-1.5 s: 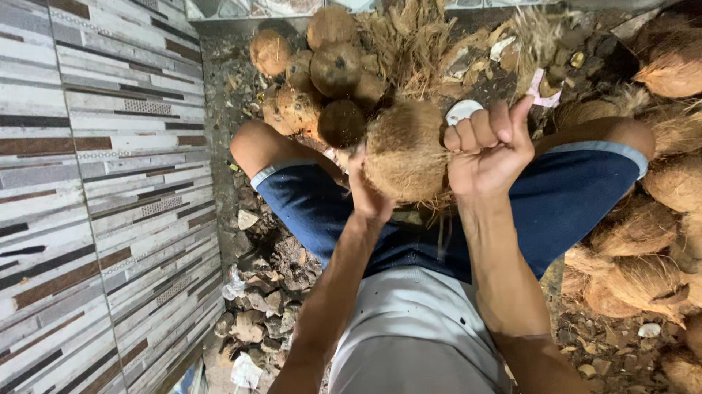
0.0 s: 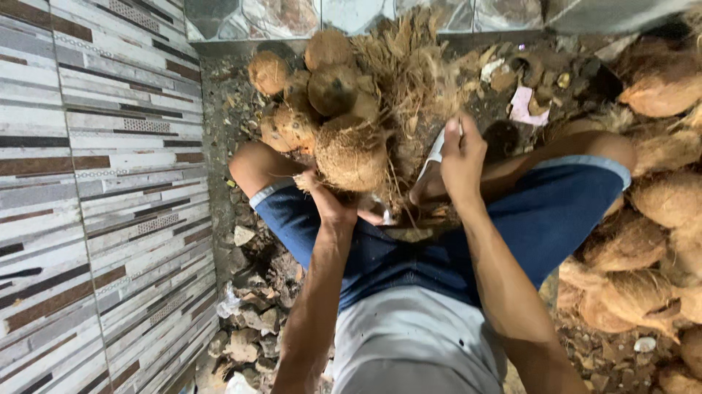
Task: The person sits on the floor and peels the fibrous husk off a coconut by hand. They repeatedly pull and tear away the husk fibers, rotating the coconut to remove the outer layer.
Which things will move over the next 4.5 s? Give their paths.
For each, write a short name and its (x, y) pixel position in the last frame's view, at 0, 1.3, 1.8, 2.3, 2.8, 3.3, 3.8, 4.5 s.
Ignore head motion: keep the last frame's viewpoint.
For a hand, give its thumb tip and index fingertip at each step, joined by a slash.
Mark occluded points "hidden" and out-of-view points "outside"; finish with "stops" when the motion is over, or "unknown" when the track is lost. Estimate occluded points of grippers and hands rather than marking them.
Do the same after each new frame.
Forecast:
fibrous brown coconut: (351, 154) (375, 187) (370, 154) (375, 132) (418, 172) (403, 189) (395, 177) (390, 199)
tuft of coconut husk fibers: (441, 90) (409, 33) (410, 44) hidden hidden hidden hidden hidden
left hand: (314, 158)/(335, 151) (347, 191)/(340, 188) (348, 153)/(343, 153) (359, 145)/(339, 127) (311, 171)/(339, 152) (349, 162)/(387, 161) (324, 159)/(357, 150) (358, 179)/(366, 172)
right hand: (454, 128)/(444, 129) (386, 55)/(421, 50) (381, 68)/(401, 74) (400, 138)/(417, 101) (467, 164)/(436, 158) (432, 155)/(413, 129) (430, 190)/(424, 123) (399, 213)/(398, 193)

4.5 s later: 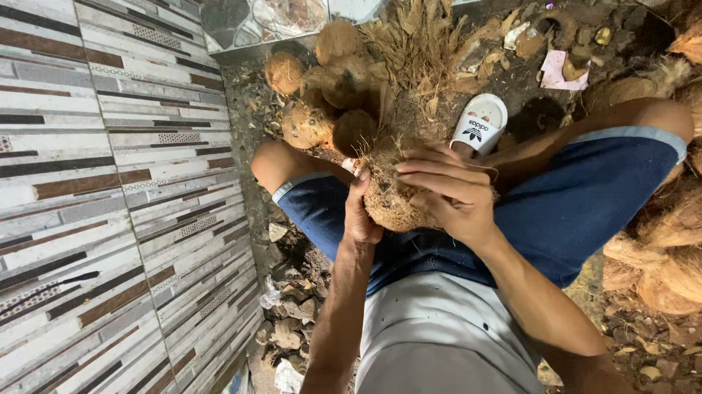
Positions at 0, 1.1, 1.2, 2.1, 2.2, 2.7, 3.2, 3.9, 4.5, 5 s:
fibrous brown coconut: (401, 188) (401, 185) (404, 184) (403, 165) (400, 162) (404, 168) (402, 177) (411, 176) (418, 178) (420, 180)
left hand: (369, 170)/(380, 162) (357, 150)/(384, 150) (371, 155)/(389, 155) (356, 150)/(384, 143) (355, 148)/(380, 142) (371, 154)/(374, 151) (358, 162)/(382, 155) (380, 165)/(385, 152) (378, 159)/(401, 145) (378, 158)/(409, 147)
right hand: (406, 202)/(403, 183) (431, 165)/(416, 175) (429, 167)/(415, 179) (444, 174)/(442, 133) (442, 173)/(439, 148) (410, 167)/(432, 156) (424, 192)/(426, 154) (484, 153)/(457, 175) (470, 176)/(444, 195) (459, 171)/(446, 195)

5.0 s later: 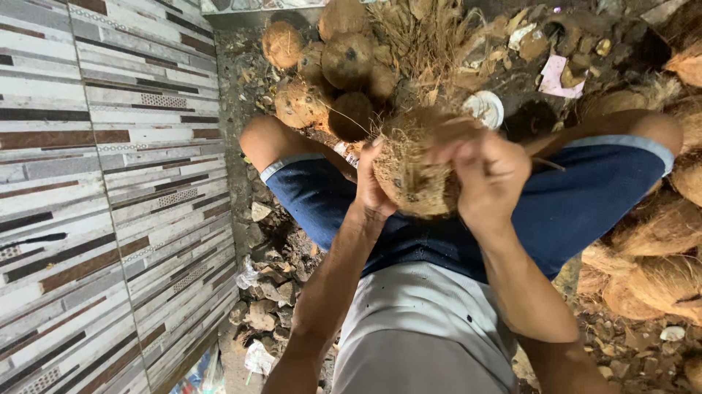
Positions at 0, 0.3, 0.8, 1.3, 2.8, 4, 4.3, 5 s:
fibrous brown coconut: (422, 164) (426, 166) (433, 170) (430, 165) (418, 163) (440, 177) (433, 170) (434, 171)
left hand: (380, 139)/(410, 132) (390, 147)/(420, 133) (396, 150)/(416, 141) (403, 139)/(418, 133) (379, 142)/(418, 130) (412, 141)/(441, 144) (410, 130)/(427, 132) (397, 136)/(425, 143)
right hand: (471, 155)/(451, 180) (492, 150)/(481, 171) (469, 194)/(438, 148) (511, 142)/(470, 169) (439, 159)/(453, 125) (492, 129)/(484, 130) (474, 167)/(453, 145) (497, 141)/(465, 129)

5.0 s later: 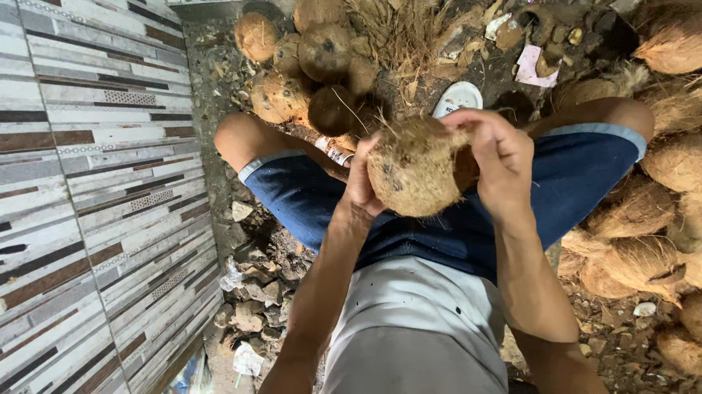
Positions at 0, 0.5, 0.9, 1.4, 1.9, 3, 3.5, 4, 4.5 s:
fibrous brown coconut: (417, 166) (404, 165) (407, 166) (409, 159) (407, 167) (407, 161) (407, 159) (422, 134) (408, 131)
left hand: (379, 131)/(407, 138) (366, 127)/(393, 127) (382, 133)/(397, 131) (372, 142)/(389, 130) (372, 143)/(395, 133) (371, 127)/(393, 122) (373, 142)/(386, 130) (445, 203)/(409, 119) (429, 166)/(425, 151)
right hand: (478, 134)/(446, 123) (447, 126)/(412, 146) (445, 133)/(433, 152) (475, 126)/(467, 144) (450, 152)/(430, 167) (479, 137)/(453, 175) (482, 151)/(468, 173) (486, 146)/(457, 170) (483, 149)/(472, 171)

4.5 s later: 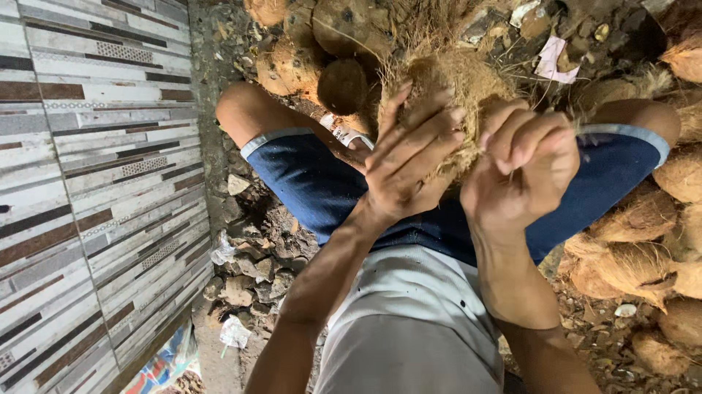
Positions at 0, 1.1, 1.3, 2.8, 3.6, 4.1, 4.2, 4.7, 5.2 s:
fibrous brown coconut: (450, 115) (458, 136) (453, 132) (435, 138) (425, 131) (416, 124) (411, 127) (424, 125) (429, 123)
long tuft of coconut husk fibers: hidden hidden (494, 127) (519, 86) (551, 42) (562, 40) (534, 17) (566, 45) (600, 36)
left hand: (464, 156)/(464, 140) (458, 144)/(454, 132) (455, 137)/(447, 123) (436, 131)/(432, 127) (386, 113)/(381, 102) (353, 97)/(351, 95) (344, 99)/(345, 101) (386, 113)/(367, 116) (391, 98)/(401, 104)
right hand: (538, 143)/(518, 167) (547, 139)/(514, 135) (502, 179)/(508, 141) (521, 82)/(495, 99) (575, 65)/(535, 101) (536, 68)/(491, 81) (525, 71)/(480, 96) (551, 104)/(511, 147) (548, 105)/(535, 122)

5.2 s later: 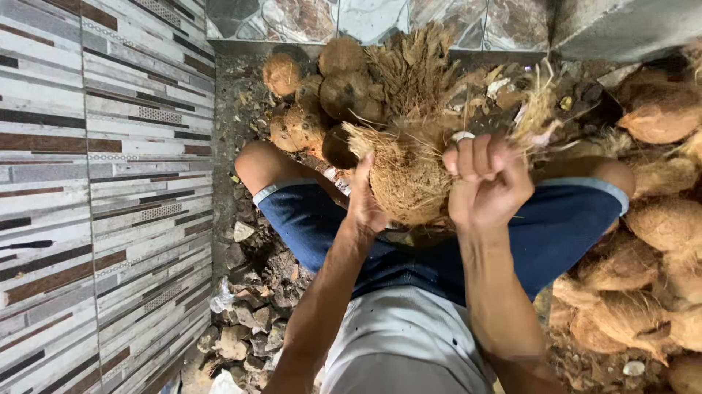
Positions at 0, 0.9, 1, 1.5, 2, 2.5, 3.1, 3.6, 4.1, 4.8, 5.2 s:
fibrous brown coconut: (412, 175) (409, 172) (407, 176) (399, 165) (390, 148) (373, 148) (348, 144) (374, 137) (375, 137) (371, 139) (375, 166)
long tuft of coconut husk fibers: (533, 112) (539, 108) (527, 86) (576, 141) (567, 110) (450, 89) (432, 98) (437, 103) (451, 94) (420, 58) (419, 64)
left hand: (381, 156)/(391, 161) (372, 149)/(402, 151) (369, 149)/(396, 153) (368, 144)/(397, 141) (353, 145)/(377, 137) (338, 146)/(346, 150) (319, 153)/(315, 163) (345, 137)/(331, 135) (362, 137)/(348, 126) (356, 140)/(344, 134) (357, 161)/(347, 155)
right hand: (504, 161)/(496, 174) (501, 149)/(492, 110) (481, 145)/(458, 123) (527, 167)/(509, 151) (515, 135)/(493, 122) (453, 125)/(429, 139) (433, 133)/(424, 135) (434, 131)/(433, 134) (447, 108)/(443, 122) (382, 87)/(423, 61) (378, 89)/(414, 85)

